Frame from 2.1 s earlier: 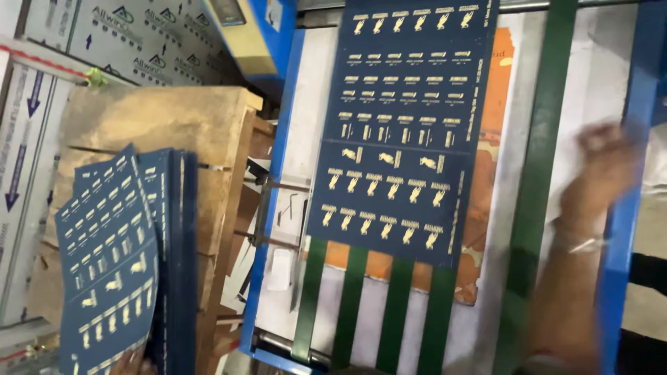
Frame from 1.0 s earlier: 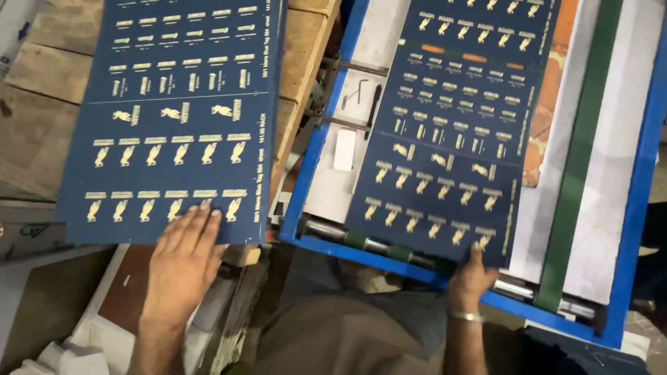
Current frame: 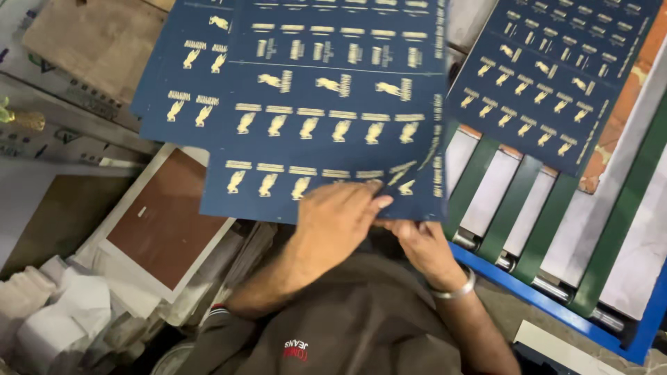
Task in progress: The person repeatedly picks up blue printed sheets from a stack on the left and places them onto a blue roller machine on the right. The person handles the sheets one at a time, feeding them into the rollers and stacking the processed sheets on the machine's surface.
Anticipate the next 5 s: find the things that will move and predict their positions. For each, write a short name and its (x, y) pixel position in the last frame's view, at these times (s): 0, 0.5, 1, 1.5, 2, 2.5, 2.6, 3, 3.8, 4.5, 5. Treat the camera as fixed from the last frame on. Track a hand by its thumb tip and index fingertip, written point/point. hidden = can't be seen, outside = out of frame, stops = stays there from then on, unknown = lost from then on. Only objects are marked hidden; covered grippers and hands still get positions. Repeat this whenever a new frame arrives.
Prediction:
blue printed sheet: (333, 83) (502, 142) (505, 176) (539, 122) (657, 87) (657, 87) (657, 87) (657, 87) hidden hidden hidden
blue printed sheet: (188, 63) (290, 55) (284, 50) (281, 48) (379, 98) (518, 174) (504, 186) (502, 174) (549, 112) stops
blue printed sheet: hidden hidden hidden hidden (234, 45) (234, 45) (282, 39) (292, 45) (289, 51) (494, 142) (496, 188)
blue printed sheet: hidden hidden hidden hidden hidden hidden hidden hidden hidden (276, 38) (285, 49)
left hand: (380, 200)/(373, 186) (297, 170)/(298, 146) (315, 175)/(311, 148) (307, 181)/(307, 152) (403, 242)/(415, 210) (321, 170)/(326, 143) (316, 168)/(324, 142) (318, 179)/(328, 155) (313, 165)/(325, 141) (319, 170)/(324, 139) (313, 180)/(322, 153)
right hand: (402, 215)/(396, 190) (531, 241)/(543, 237) (518, 267)/(530, 261) (529, 220)/(521, 219) (428, 223)/(421, 211) (537, 274)/(554, 271) (532, 287)/(550, 284) (526, 274)/(532, 269) (485, 234)/(477, 218) (547, 252)/(556, 245) (533, 297)/(541, 288)

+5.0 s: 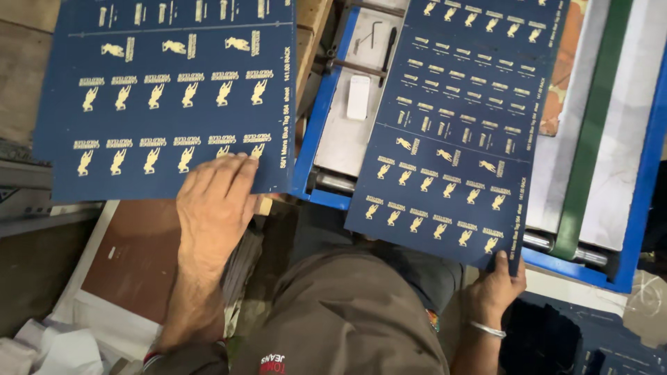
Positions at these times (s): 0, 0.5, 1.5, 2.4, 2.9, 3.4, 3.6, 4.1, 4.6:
blue printed sheet: (448, 154) (464, 108) (559, 47) (559, 47) hidden hidden hidden hidden hidden
blue printed sheet: (172, 57) (180, 60) (447, 117) (448, 123) (581, 19) stops
blue printed sheet: hidden hidden (171, 44) (172, 47) (165, 53) (342, 90) (425, 120) (444, 157) (454, 123)
blue printed sheet: hidden hidden hidden hidden hidden (135, 44) (135, 44) (168, 53) (167, 49)
left hand: (252, 188)/(252, 159) (252, 199)/(255, 159) (265, 173)/(257, 140) (256, 187)/(251, 148) (216, 184)/(220, 153) (362, 239)/(359, 193) (284, 205)/(267, 161) (238, 184)/(240, 160) (240, 185)/(235, 148)
right hand: (503, 252)/(509, 241) (496, 200)/(496, 200) (498, 213)/(511, 203) (500, 211)/(507, 204) (463, 197)/(453, 190) (435, 197)/(437, 179) (496, 213)/(503, 201) (491, 252)/(494, 246) (499, 210)/(499, 207)

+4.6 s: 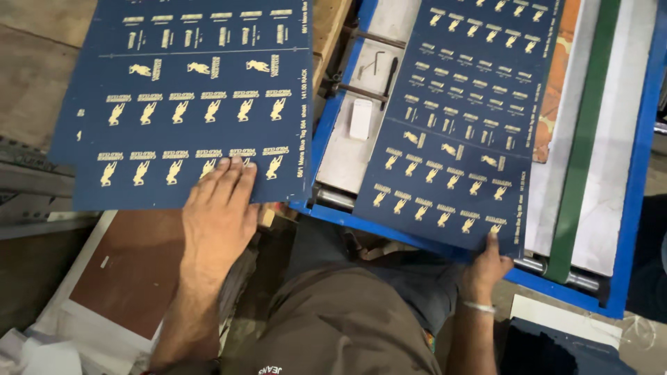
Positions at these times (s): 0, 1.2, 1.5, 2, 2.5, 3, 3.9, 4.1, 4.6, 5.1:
blue printed sheet: (450, 149) (471, 43) (471, 43) (471, 43) hidden hidden hidden hidden hidden hidden
blue printed sheet: (198, 71) (371, 113) (475, 154) (446, 165) (460, 125) (451, 64) (451, 64) (451, 64) hidden hidden
blue printed sheet: hidden (168, 89) (168, 89) (199, 75) (196, 85) (218, 101) (439, 183) (443, 169) (457, 127) (468, 41)
blue printed sheet: hidden hidden hidden hidden hidden (72, 128) (183, 74) (191, 67) (197, 70) (221, 79)
left hand: (250, 198)/(249, 163) (426, 325)/(443, 281) (406, 307)/(420, 261) (267, 196)/(260, 168) (259, 202)/(257, 165) (310, 204)/(314, 172) (245, 186)/(252, 161) (250, 189)/(254, 161) (250, 191)/(254, 161) (266, 193)/(272, 168)
right hand: (492, 233)/(492, 229) (444, 209)/(450, 200) (491, 241)/(507, 234) (478, 258)/(487, 251) (490, 199)/(486, 196) (405, 215)/(391, 199) (487, 270)/(493, 269) (488, 259)/(496, 254) (487, 206)/(484, 202) (416, 225)/(403, 207)

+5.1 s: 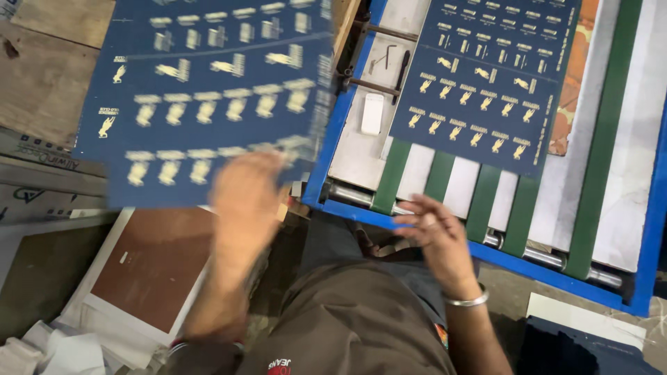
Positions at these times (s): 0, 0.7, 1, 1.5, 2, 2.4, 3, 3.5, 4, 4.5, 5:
blue printed sheet: (224, 68) (464, 130) (454, 164) (466, 128) (492, 76) (492, 76) (492, 76) (492, 76) hidden hidden hidden
blue printed sheet: (104, 94) (104, 94) (183, 60) (196, 57) (232, 66) (357, 105) (454, 169) (457, 138) (477, 75) stops
blue printed sheet: hidden hidden hidden hidden (97, 84) (97, 84) (190, 56) (193, 55) (197, 54) (345, 90) (467, 153)
blue printed sheet: hidden hidden hidden hidden hidden hidden hidden hidden hidden (154, 64) (192, 48)
left hand: (275, 186)/(279, 160) (264, 171)/(250, 136) (248, 164)/(243, 142) (263, 189)/(265, 160) (283, 192)/(290, 165) (334, 226)/(320, 173) (252, 169)/(252, 145) (265, 191)/(262, 159) (228, 176)/(235, 144) (351, 237)/(344, 188) (255, 180)/(254, 144)
right hand: (428, 217)/(415, 199) (518, 221)/(531, 214) (502, 255)/(511, 249) (507, 210)/(509, 209) (433, 208)/(421, 193) (455, 205)/(458, 196) (505, 266)/(509, 258) (509, 229)/(513, 222) (450, 211)/(443, 201) (436, 199)/(434, 185) (512, 247)/(519, 241)

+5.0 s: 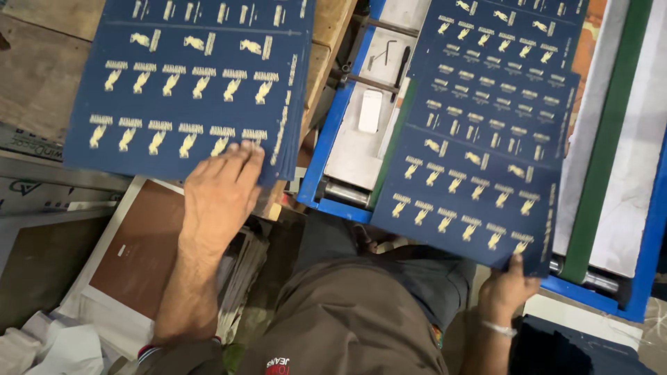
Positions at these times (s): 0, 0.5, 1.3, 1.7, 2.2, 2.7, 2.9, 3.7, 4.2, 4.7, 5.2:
blue printed sheet: (474, 158) (459, 160) (505, 15) (505, 15) (505, 15) (505, 15) (505, 15) hidden hidden hidden hidden
blue printed sheet: (196, 50) (200, 51) (207, 50) (354, 90) (471, 151) (460, 158) (467, 135) (492, 26) stops
blue printed sheet: hidden hidden hidden (159, 53) (186, 51) (195, 49) (190, 47) (279, 66) (441, 119) (455, 167) (467, 119)
blue printed sheet: hidden hidden hidden hidden hidden hidden hidden (117, 83) (117, 83) (196, 55) (193, 51)
left hand: (257, 183)/(258, 147) (256, 190)/(260, 156) (254, 169)/(260, 143) (352, 232)/(345, 183) (264, 158)/(257, 134) (265, 179)/(267, 150) (265, 180)/(266, 152) (367, 241)/(362, 192) (268, 176)/(253, 135) (252, 180)/(256, 154) (256, 189)/(259, 157)
right hand: (517, 255)/(525, 248) (497, 257)/(503, 250) (445, 213)/(436, 198) (444, 201)/(446, 190) (517, 245)/(526, 237) (502, 250)/(510, 242) (512, 221)/(518, 215) (403, 201)/(393, 204) (516, 221)/(517, 217) (509, 278)/(505, 269) (523, 218)/(516, 219)

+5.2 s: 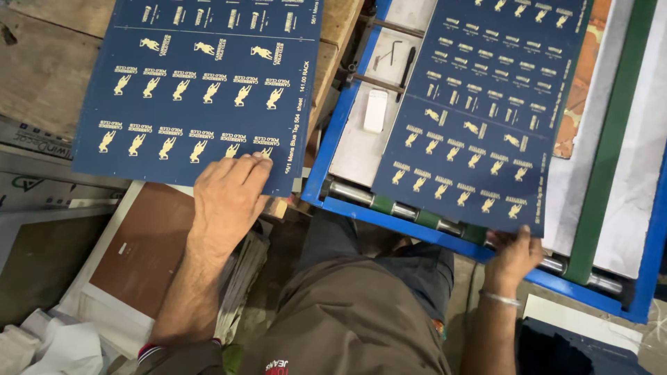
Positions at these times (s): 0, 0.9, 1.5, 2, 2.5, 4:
blue printed sheet: (472, 127) (511, 53) (511, 53) (511, 53) hidden hidden
blue printed sheet: (208, 54) (388, 106) (462, 180) (468, 145) (481, 101) (481, 101)
blue printed sheet: hidden (184, 73) (214, 53) (213, 56) (226, 64) (461, 164)
blue printed sheet: hidden hidden hidden hidden (108, 101) (219, 56)
left hand: (265, 191)/(269, 160) (324, 216)/(313, 167) (271, 183)/(276, 155) (274, 193)/(278, 160) (263, 181)/(270, 156) (266, 191)/(274, 158)
right hand: (525, 226)/(518, 227) (471, 209)/(477, 191) (502, 276)/(510, 268) (511, 233)/(518, 233) (441, 216)/(433, 204) (509, 255)/(515, 249)

